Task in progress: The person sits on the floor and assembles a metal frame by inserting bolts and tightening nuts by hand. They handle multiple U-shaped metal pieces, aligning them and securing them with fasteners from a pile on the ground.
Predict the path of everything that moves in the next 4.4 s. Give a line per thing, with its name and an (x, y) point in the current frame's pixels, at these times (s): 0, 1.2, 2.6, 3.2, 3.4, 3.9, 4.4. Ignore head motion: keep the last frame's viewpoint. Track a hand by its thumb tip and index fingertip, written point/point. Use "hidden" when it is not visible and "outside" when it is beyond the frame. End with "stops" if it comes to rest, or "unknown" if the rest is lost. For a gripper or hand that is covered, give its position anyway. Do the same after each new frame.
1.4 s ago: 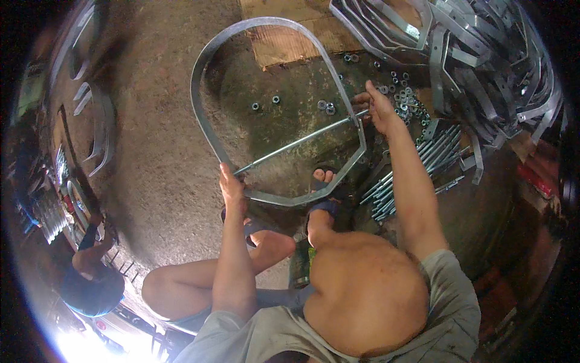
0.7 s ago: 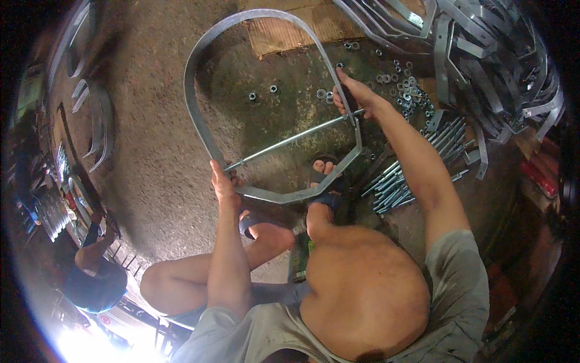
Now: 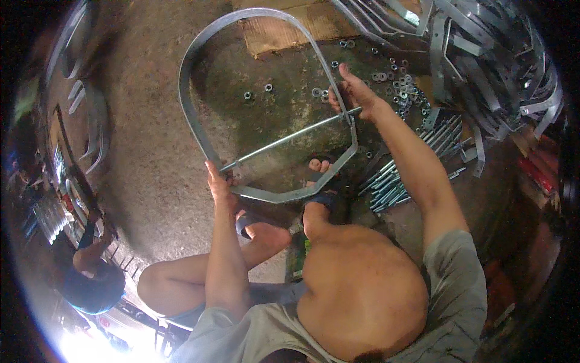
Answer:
U-shaped metal band frame with angled bracket: (245, 14) (220, 25) (212, 28) (213, 27) (214, 24) (215, 26) (210, 28)
left hand: (205, 161)/(224, 162) (224, 171)/(225, 168) (222, 166)/(226, 160) (223, 168)/(231, 161) (226, 169)/(229, 158) (229, 173)/(229, 160) (221, 170)/(230, 165)
right hand: (341, 62)/(336, 94) (247, 160)/(254, 148) (245, 159)/(230, 154) (258, 149)/(265, 144) (268, 147)/(271, 138) (271, 145)/(283, 138) (266, 147)/(276, 141)

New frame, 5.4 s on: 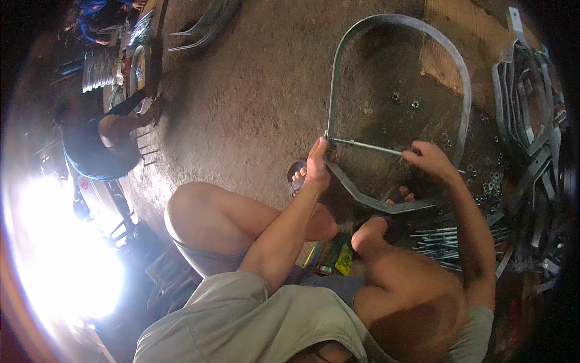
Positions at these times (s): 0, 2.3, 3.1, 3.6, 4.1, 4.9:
U-shaped metal band frame with angled bracket: (403, 20) (412, 24) (421, 26) (410, 24) stops
left hand: (323, 136)/(332, 139) (318, 137)/(329, 141) (395, 165)/(398, 149) (419, 168)/(416, 152) (439, 169)/(430, 155) (416, 166)/(418, 152)
right hand: (406, 154)/(412, 156) (394, 159)/(403, 151) (462, 174)/(466, 171) (452, 170)/(450, 169) stops

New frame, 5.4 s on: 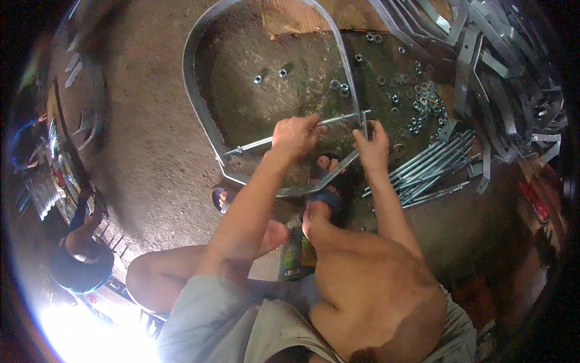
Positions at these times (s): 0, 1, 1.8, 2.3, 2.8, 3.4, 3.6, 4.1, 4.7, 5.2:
U-shaped metal band frame with angled bracket: (240, 1) outside outside (253, 2) outside (243, 2) (241, 2) (246, 16) outside outside
threaded steel rod with nuts: (295, 133) (296, 133) (295, 134) (292, 135) (291, 134) (290, 137) (288, 137) (284, 140) (290, 137) (286, 139)
left hand: (323, 131)/(315, 127) (325, 128)/(316, 125) (324, 128)/(316, 125) (326, 132)/(317, 124) (319, 127)/(315, 121) (321, 129)/(311, 124) (319, 131)/(308, 123) (309, 135)/(307, 129) (312, 135)/(301, 131) (307, 136)/(298, 130)
right hand: (355, 130)/(364, 122) (356, 134)/(377, 116) (354, 117)/(360, 97) (362, 111)/(365, 95) (364, 111)/(367, 96) (361, 111)/(362, 94) (361, 110)/(362, 94) (357, 113)/(357, 97) (349, 120)/(358, 99) (352, 118)/(353, 101)

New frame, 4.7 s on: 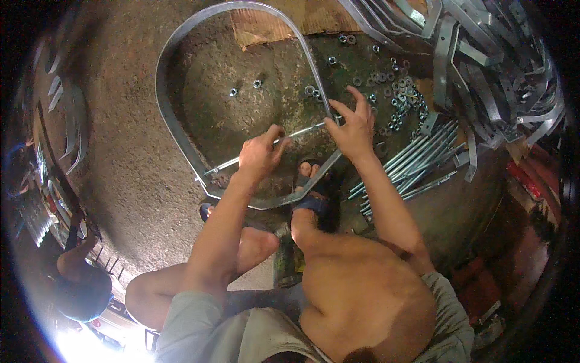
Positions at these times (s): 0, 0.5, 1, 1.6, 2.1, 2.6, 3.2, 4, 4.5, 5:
U-shaped metal band frame with angled bracket: (222, 7) (213, 10) (212, 12) (223, 2) outside outside outside outside outside outside
threaded steel rod with nuts: (269, 145) (266, 148) (267, 145) (267, 148) (260, 164) (284, 164) (257, 158) (258, 169) (248, 152) hidden
left hand: (291, 141)/(280, 138) (286, 143)/(276, 137) (212, 174)/(197, 180) (185, 182)/(189, 181) (177, 227)/(170, 217) (238, 275)/(214, 249) (226, 262)/(197, 245) (267, 272)/(248, 259) (244, 265)/(191, 238) (244, 258)/(218, 248)
right hand: (327, 123)/(333, 101) (329, 121)/(329, 103) (329, 116)/(338, 105) (330, 138)/(346, 132) (329, 104)/(340, 97) (321, 109)/(325, 104) (293, 126)/(303, 111) (269, 135)/(286, 127) (262, 131)/(278, 119) (262, 134)/(277, 116)

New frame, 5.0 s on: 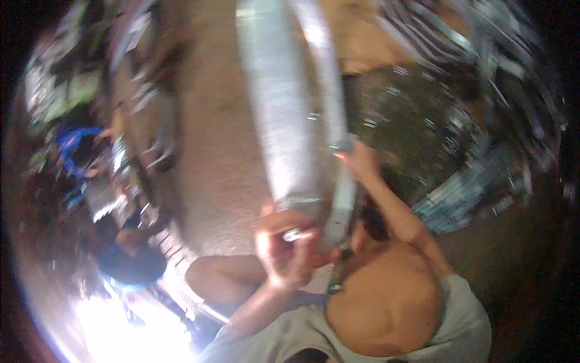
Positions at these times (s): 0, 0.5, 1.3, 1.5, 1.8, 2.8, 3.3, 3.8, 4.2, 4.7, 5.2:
U-shaped metal band frame with angled bracket: (267, 9) outside (257, 10) (250, 21) (272, 61) (283, 61) (289, 55) stops
left hand: (314, 231)/(297, 219) (361, 269)/(352, 258) (317, 220)/(308, 212) (273, 207)/(271, 199) (279, 203)/(283, 199) (287, 198)/(293, 195) stops
right hand: (338, 156)/(351, 142) (360, 156)/(361, 147) (365, 155)/(373, 139) (393, 144)/(405, 130) (410, 139)/(421, 125) (403, 127)/(403, 132) (405, 129)/(403, 131) (397, 129)/(401, 137) (400, 122)/(403, 132) (396, 142)/(400, 131) (392, 152)/(397, 130)

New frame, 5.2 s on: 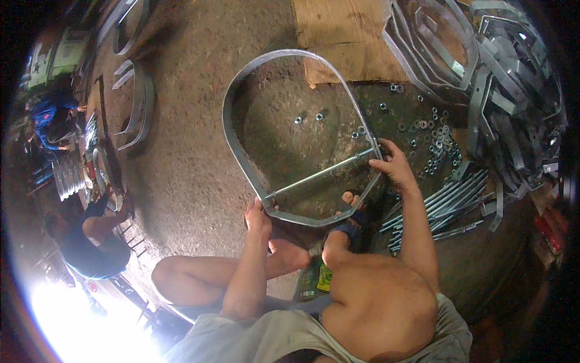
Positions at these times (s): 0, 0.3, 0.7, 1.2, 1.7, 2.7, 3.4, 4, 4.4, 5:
left hand: (254, 197)/(261, 196) (253, 196)/(261, 195) (252, 195)/(261, 194) (253, 196)/(262, 195) (257, 198)/(263, 196) (251, 197)/(257, 196) (249, 198)/(255, 197) (249, 197)/(255, 195) (253, 195)/(256, 194) (335, 170)/(332, 152)
right hand: (370, 163)/(377, 142) (370, 163)/(377, 140) (373, 160)/(377, 138) (368, 159)/(379, 141) (376, 160)/(382, 142) (374, 167)/(379, 150) (371, 169)/(376, 150) (381, 171)/(388, 141) (377, 169)/(386, 143) (377, 168)/(389, 142)

